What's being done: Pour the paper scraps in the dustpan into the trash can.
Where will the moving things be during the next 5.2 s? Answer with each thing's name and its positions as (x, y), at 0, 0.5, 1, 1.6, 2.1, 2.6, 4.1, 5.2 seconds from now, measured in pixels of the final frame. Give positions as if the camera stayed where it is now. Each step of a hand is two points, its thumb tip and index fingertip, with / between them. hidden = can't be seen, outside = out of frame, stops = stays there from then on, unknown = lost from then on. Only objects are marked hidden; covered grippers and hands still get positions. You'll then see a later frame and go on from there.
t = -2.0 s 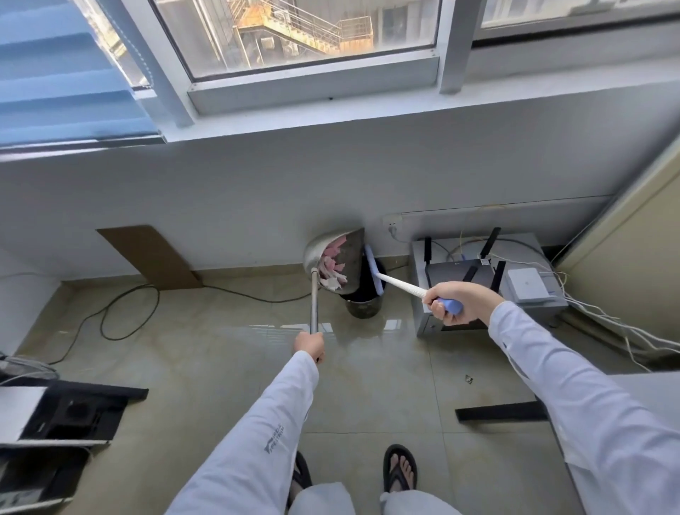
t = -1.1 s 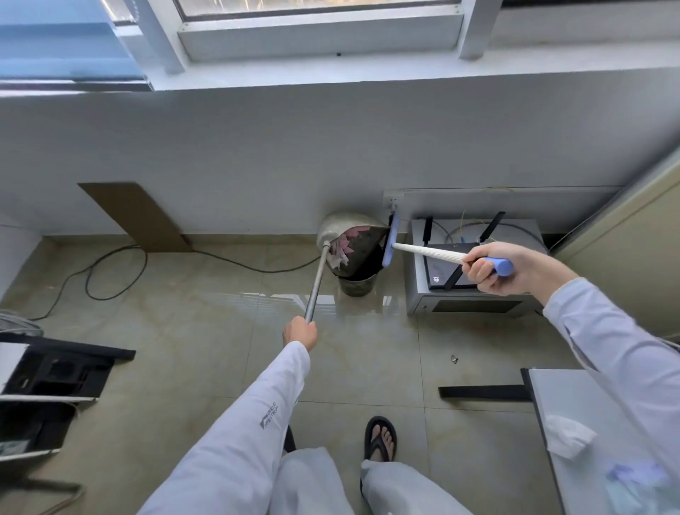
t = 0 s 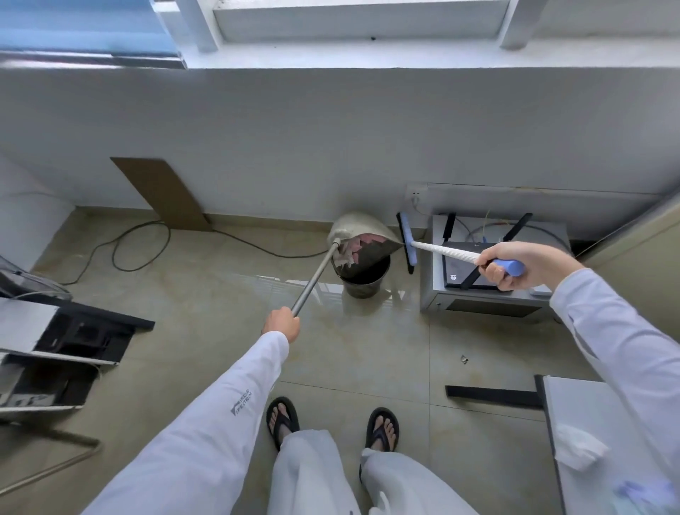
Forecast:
long-handled metal dustpan: (361, 240) (357, 239) (354, 247) (350, 249) (340, 240) (345, 247) (343, 252) (351, 263)
blue and white broom: (442, 251) (435, 254) (435, 262) (431, 267) (416, 273) (421, 288) (417, 299) (411, 298)
pile of pink and white paper scraps: (354, 248) (343, 266) (330, 292) (323, 299) (311, 307) (317, 330) stops
left hand: (290, 319)/(285, 321) (290, 338)/(284, 340) (288, 342)/(278, 351) (280, 355)/(270, 364) (280, 358)/(271, 368) (282, 360)/(273, 372) (261, 368)/(251, 381) (254, 376)/(243, 385)
right hand: (477, 263)/(480, 268) (470, 270)/(473, 276) (471, 275)/(473, 281) (469, 278)/(472, 286) (458, 281)/(459, 290) (463, 293)/(465, 302) (450, 304)/(450, 311) (440, 302)/(439, 310)

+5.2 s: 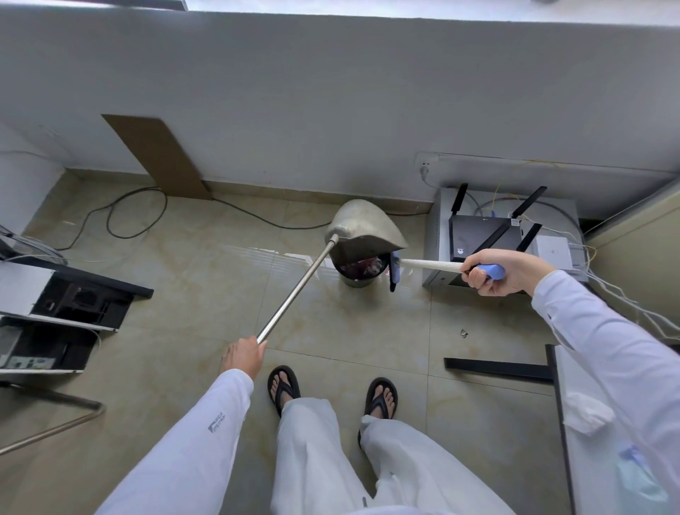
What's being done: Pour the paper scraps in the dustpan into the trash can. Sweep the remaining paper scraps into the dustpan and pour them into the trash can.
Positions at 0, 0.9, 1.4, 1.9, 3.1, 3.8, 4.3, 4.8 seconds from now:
long-handled metal dustpan: (363, 229) (365, 236) (363, 224) (332, 224) (273, 319) (263, 364) (266, 354) (262, 354)
blue and white broom: (428, 264) (427, 271) (427, 272) (405, 276) (382, 334) (400, 344) (343, 372) (334, 349)
left hand: (263, 341)/(251, 350) (265, 351)/(252, 360) (253, 347)/(242, 362) (247, 337)/(237, 352) (220, 372)/(211, 374) (205, 367)/(209, 364) (220, 348)/(222, 348) (218, 348)/(220, 350)
right hand: (459, 269)/(458, 277) (455, 276)/(455, 284) (457, 277)/(457, 285) (430, 279)/(431, 277) (429, 377)/(426, 380) (426, 390)/(425, 396) (383, 425)/(380, 426) (399, 387)/(401, 392)

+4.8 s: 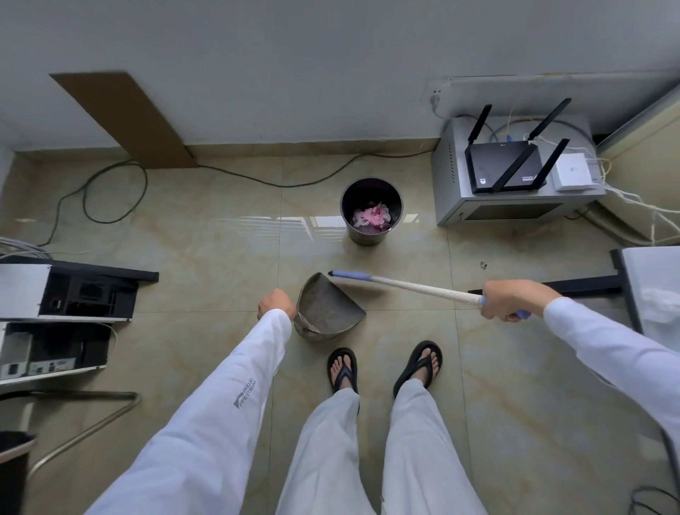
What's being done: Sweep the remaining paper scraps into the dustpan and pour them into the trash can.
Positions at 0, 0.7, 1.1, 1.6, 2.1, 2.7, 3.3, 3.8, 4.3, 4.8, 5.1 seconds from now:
long-handled metal dustpan: (326, 308) (292, 315) (287, 323) (286, 316) (266, 226) (268, 232) (241, 342) (248, 332) (245, 351) (225, 374) (226, 403)
blue and white broom: (414, 287) (366, 324) (361, 305) (373, 296) (384, 305) (372, 288) (353, 293) (322, 325) (340, 287) (320, 317) (318, 341)
left hand: (281, 309)/(281, 311) (251, 308)/(253, 308) (219, 339)/(227, 347) (225, 368)/(218, 375) (183, 316)/(173, 338) (199, 322)/(193, 329) (198, 384)/(204, 384) (220, 362)/(224, 363) (178, 378)/(188, 395) (151, 418)/(157, 431) (143, 434)/(147, 427)
right hand: (498, 309)/(498, 314) (423, 339)/(418, 347) (429, 313)/(432, 320) (428, 313)/(431, 319) (437, 301)/(435, 293) (423, 304)/(422, 310) (388, 306)/(377, 306) (372, 325)/(378, 334) (380, 301)/(378, 307) (364, 332)/(362, 340) (356, 367)/(355, 368)

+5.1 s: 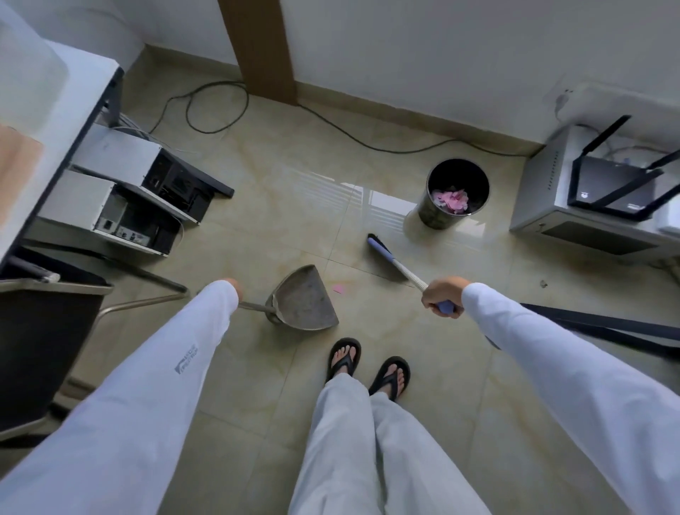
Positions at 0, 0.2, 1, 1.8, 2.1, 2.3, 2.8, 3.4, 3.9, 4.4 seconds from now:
long-handled metal dustpan: (303, 301) (297, 311) (285, 319) (361, 210) (439, 139) (487, 114) (547, 157) (531, 141) (518, 155) (527, 137)
blue and white broom: (407, 273) (393, 292) (352, 300) (457, 268) (519, 265) (554, 260) (569, 243) (562, 226) (550, 228) (545, 233)
single pink paper scrap: (339, 289) (339, 289) (289, 311) (349, 199) (406, 133) (448, 110) hidden hidden hidden hidden
left hand: (235, 296)/(234, 295) (251, 299)/(252, 300) (236, 321)/(239, 326) (277, 271)/(272, 275) (328, 235)/(325, 243) (363, 230)/(360, 239) (419, 238)/(407, 239) (388, 240)/(383, 237) (400, 258)/(395, 259) (390, 259)/(377, 272)
right hand: (437, 307)/(435, 308) (411, 328)/(409, 330) (383, 334)/(386, 333) (493, 285)/(502, 278) (554, 272)/(570, 265) (587, 263)/(598, 258) (600, 253)/(610, 245) (598, 242)/(612, 238) (589, 244)/(598, 243) (586, 248)/(599, 245)

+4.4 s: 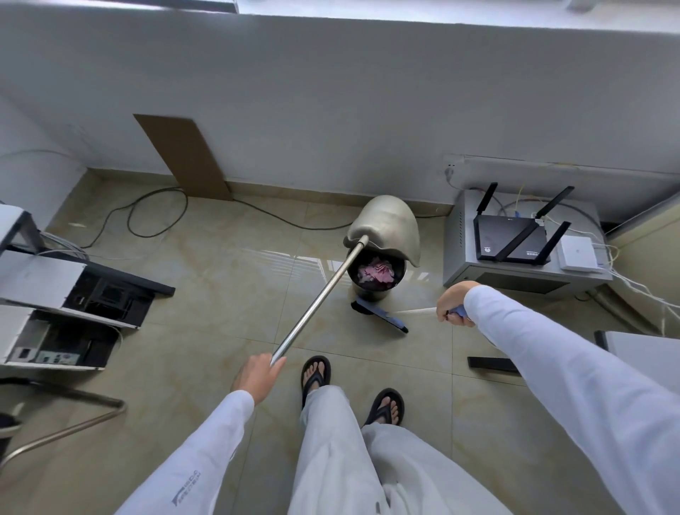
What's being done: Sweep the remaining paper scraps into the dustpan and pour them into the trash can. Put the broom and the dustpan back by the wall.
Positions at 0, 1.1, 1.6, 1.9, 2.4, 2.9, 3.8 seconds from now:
long-handled metal dustpan: (384, 227) (331, 207) (237, 193) (230, 183) (245, 144) (233, 122) (230, 113)
blue and white broom: (409, 313) (361, 297) (275, 236) (262, 203) (269, 140) (245, 102) (237, 80)
left hand: (282, 359)/(269, 375) (230, 346)/(213, 365) (174, 269)/(161, 274) (179, 226)/(170, 223) (213, 154)/(215, 153) (225, 106)/(226, 99) (238, 69)/(246, 82)
right hand: (447, 322)/(452, 320) (398, 296)/(401, 288) (313, 230)/(311, 219) (294, 199)/(286, 188) (292, 131)/(286, 128) (250, 93)/(246, 87) (239, 32)/(244, 58)

